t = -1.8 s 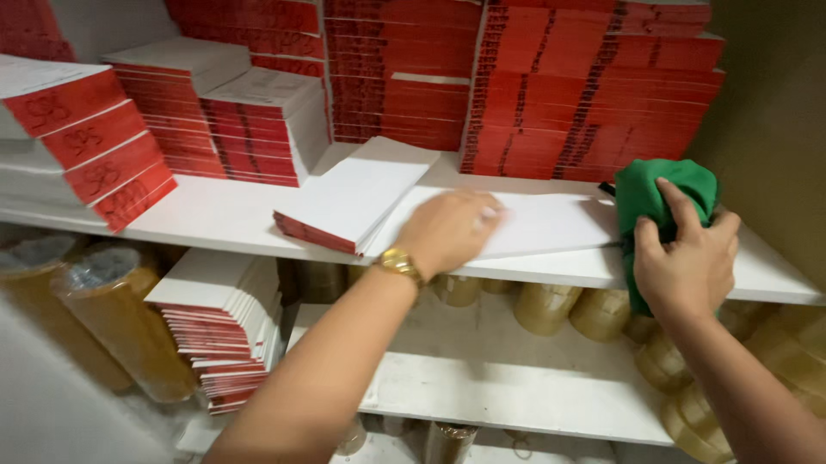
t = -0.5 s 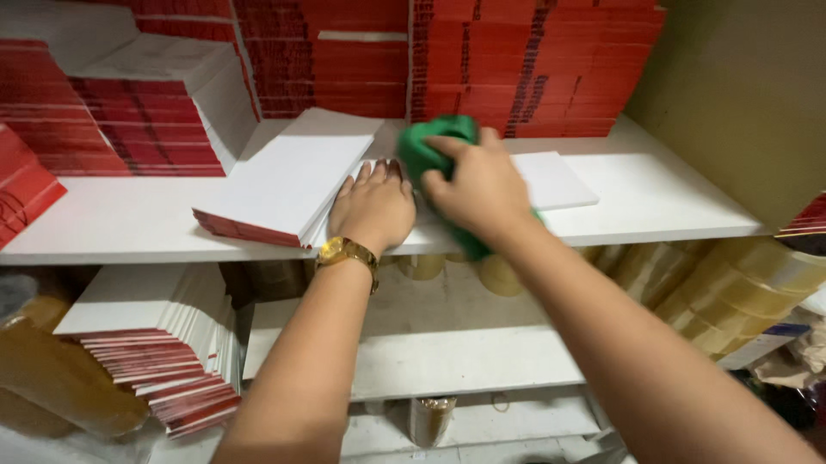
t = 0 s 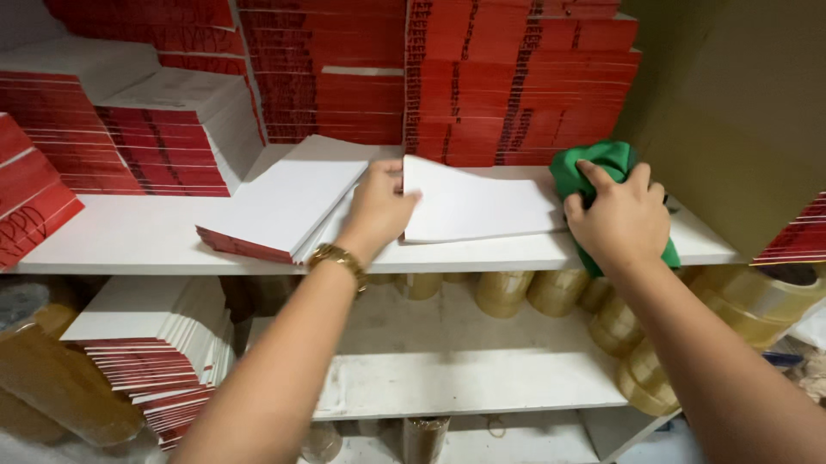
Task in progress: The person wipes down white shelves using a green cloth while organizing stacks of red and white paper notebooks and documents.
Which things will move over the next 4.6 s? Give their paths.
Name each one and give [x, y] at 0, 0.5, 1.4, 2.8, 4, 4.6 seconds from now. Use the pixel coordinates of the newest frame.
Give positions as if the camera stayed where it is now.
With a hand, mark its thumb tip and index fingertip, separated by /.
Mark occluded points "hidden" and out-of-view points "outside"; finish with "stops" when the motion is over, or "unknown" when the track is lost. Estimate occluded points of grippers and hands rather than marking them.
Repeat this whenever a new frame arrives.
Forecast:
green cloth: [599, 191] [636, 189] [438, 187] [628, 181] [634, 174] [634, 176]
white pad with red spine: [480, 206] [524, 212] [485, 222] [500, 186] outside outside
left hand: [419, 194]/[410, 169] [407, 210]/[443, 197] [392, 233]/[410, 234] [404, 220]/[434, 183] outside [598, 64]/outside
right hand: [577, 195]/[584, 164] [614, 193]/[622, 162] [432, 186]/[436, 152] [623, 169]/[636, 147] [637, 163]/[637, 142] [638, 165]/[641, 142]

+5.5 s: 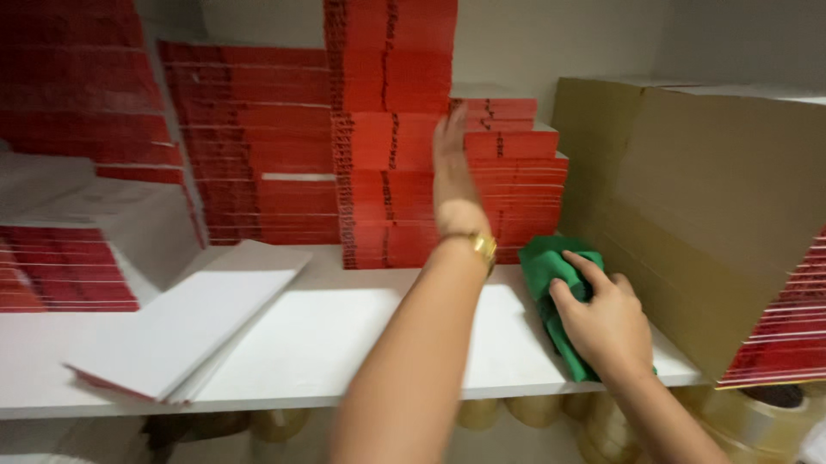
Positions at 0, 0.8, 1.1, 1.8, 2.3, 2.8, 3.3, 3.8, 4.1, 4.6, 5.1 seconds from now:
green cloth: [560, 290] [499, 303] [465, 298] [564, 255] [425, 289] [445, 268] [525, 295] [608, 302] [608, 299] [593, 307] [393, 294]
white pad with red spine: [494, 99] hidden hidden hidden [526, 101] stops
white pad with red spine: [196, 317] [198, 316] [282, 340] [438, 326] [393, 327] [380, 332] [403, 328] [438, 265] [386, 325] [396, 325] [415, 343]
left hand: [470, 177]/[467, 130] [271, 310]/[295, 318] [334, 340]/[335, 339] [379, 322]/[380, 295] [336, 327]/[332, 300] [336, 327]/[334, 303] [344, 328]/[343, 302] [389, 235]/[433, 188] [295, 325]/[334, 290] [323, 333]/[356, 335] [333, 327]/[359, 340]
right hand: [556, 283]/[566, 256] [478, 307]/[498, 268] [450, 302]/[466, 264] [552, 258]/[564, 226] [417, 289]/[418, 256] [425, 292]/[429, 256] [516, 295]/[522, 268] [602, 296]/[614, 272] [601, 296]/[615, 271] [586, 298]/[594, 269] [387, 294]/[391, 266]

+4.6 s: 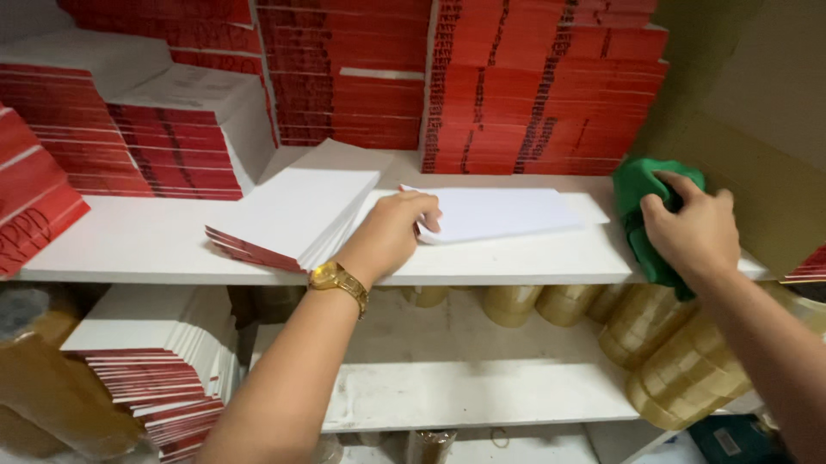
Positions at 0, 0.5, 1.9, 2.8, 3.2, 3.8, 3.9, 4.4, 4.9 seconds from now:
green cloth: [656, 209] [464, 196] [658, 198] [664, 196] [665, 194] [666, 198] [668, 198] [661, 199] [540, 216]
white pad with red spine: [501, 214] [535, 226] [577, 184] outside outside outside outside outside outside
left hand: [396, 233]/[432, 234] [413, 225]/[439, 237] [485, 157]/[501, 160] [628, 19]/outside outside [604, 54]/outside [609, 47]/outside [499, 207]/[492, 158] [324, 231]/[316, 199]
right hand: [654, 198]/[658, 174] [461, 195]/[459, 169] [660, 189]/[660, 165] [676, 185]/[666, 162] [674, 183]/[666, 160] [678, 186]/[669, 161] [675, 188]/[671, 162] [670, 188]/[673, 167] [530, 213]/[534, 183]

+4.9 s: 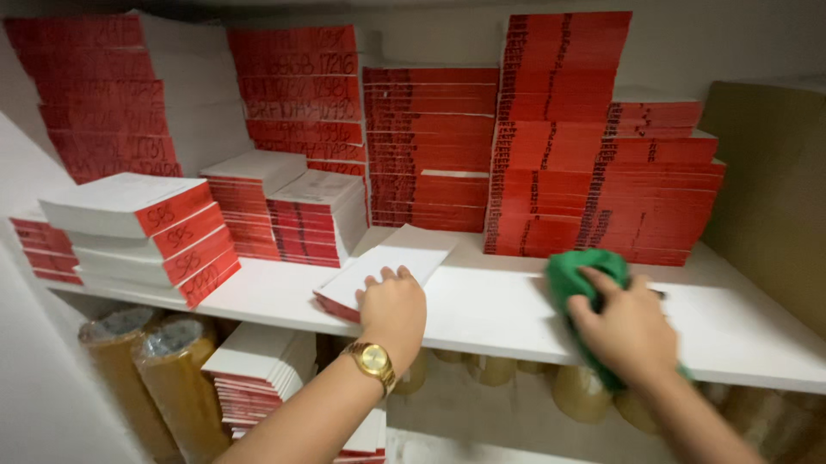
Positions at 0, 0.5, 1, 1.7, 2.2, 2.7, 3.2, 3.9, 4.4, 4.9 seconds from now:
green cloth: [589, 299] [607, 302] [775, 331] [633, 287] [501, 279] [479, 277] [616, 279] [689, 299] [712, 301] [710, 302]
white pad with red spine: [385, 266] [491, 312] [540, 305] [522, 304] [573, 312] [565, 308] [519, 300] [538, 305] [585, 248] [542, 298]
left hand: [401, 297]/[397, 270] [481, 356]/[483, 330] [470, 303]/[459, 265] [455, 301]/[455, 263] [461, 303]/[453, 265] [449, 295]/[451, 287] [455, 303]/[458, 287] [472, 305]/[449, 268] [513, 212]/[520, 208] [484, 323]/[482, 307]
right hand: [576, 295]/[584, 269] [600, 298]/[605, 270] [754, 303]/[775, 289] [624, 282]/[629, 259] [494, 280]/[495, 255] [467, 279]/[473, 252] [600, 280]/[608, 258] [676, 296]/[684, 271] [696, 297]/[709, 276] [698, 299]/[711, 277]

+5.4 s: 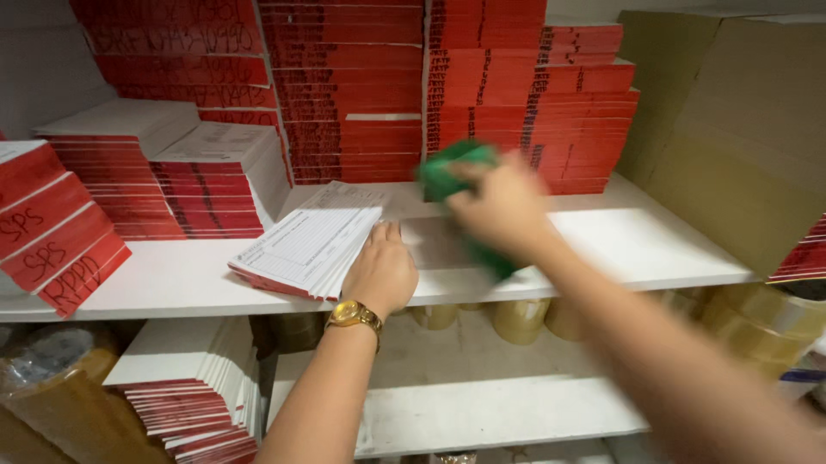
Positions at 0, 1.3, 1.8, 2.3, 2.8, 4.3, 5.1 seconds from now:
green cloth: [465, 193] [542, 209] [523, 212] [630, 209] [638, 211] [628, 197] [626, 196]
white pad with red spine: [445, 242] [463, 240] [462, 240] [502, 238] [608, 90] [601, 15] [602, 12]
left hand: [402, 257]/[393, 228] [401, 257]/[395, 231] [408, 247]/[399, 232] [442, 243]/[405, 228] [580, 47]/[633, 8] [634, 25]/outside [638, 38]/outside
right hand: [456, 198]/[451, 174] [520, 216]/[524, 193] [515, 210]/[516, 185] [612, 219]/[614, 196] [620, 214]/[624, 186] [613, 192]/[610, 170] [615, 192]/[612, 171]

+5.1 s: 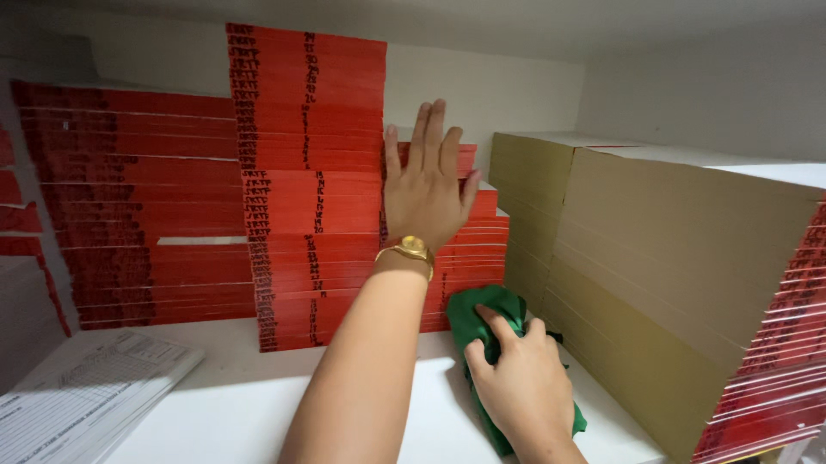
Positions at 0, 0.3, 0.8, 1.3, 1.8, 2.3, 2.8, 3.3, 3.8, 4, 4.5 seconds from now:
green cloth: [496, 345] [492, 347] [495, 347] [495, 341] outside outside [466, 442] [550, 440] [208, 425] [416, 381] [190, 419]
printed form pad with red spine: [84, 397] [84, 397] [84, 397] [84, 397] [84, 397] outside outside [291, 462] [350, 433] [281, 450] [345, 436]
left hand: [480, 169]/[457, 126] [480, 170]/[474, 120] [480, 166]/[451, 113] [423, 308]/[457, 246] outside outside outside outside [193, 455]/[202, 414] [185, 460]/[196, 417] outside/[193, 428]
right hand: [480, 342]/[480, 310] [480, 345]/[482, 309] [483, 345]/[484, 310] [471, 353]/[484, 314] outside/[203, 419] outside/[376, 398] [447, 450]/[462, 381] [517, 435]/[534, 370] [178, 439]/[220, 374] [398, 380]/[415, 339] [157, 450]/[188, 380]

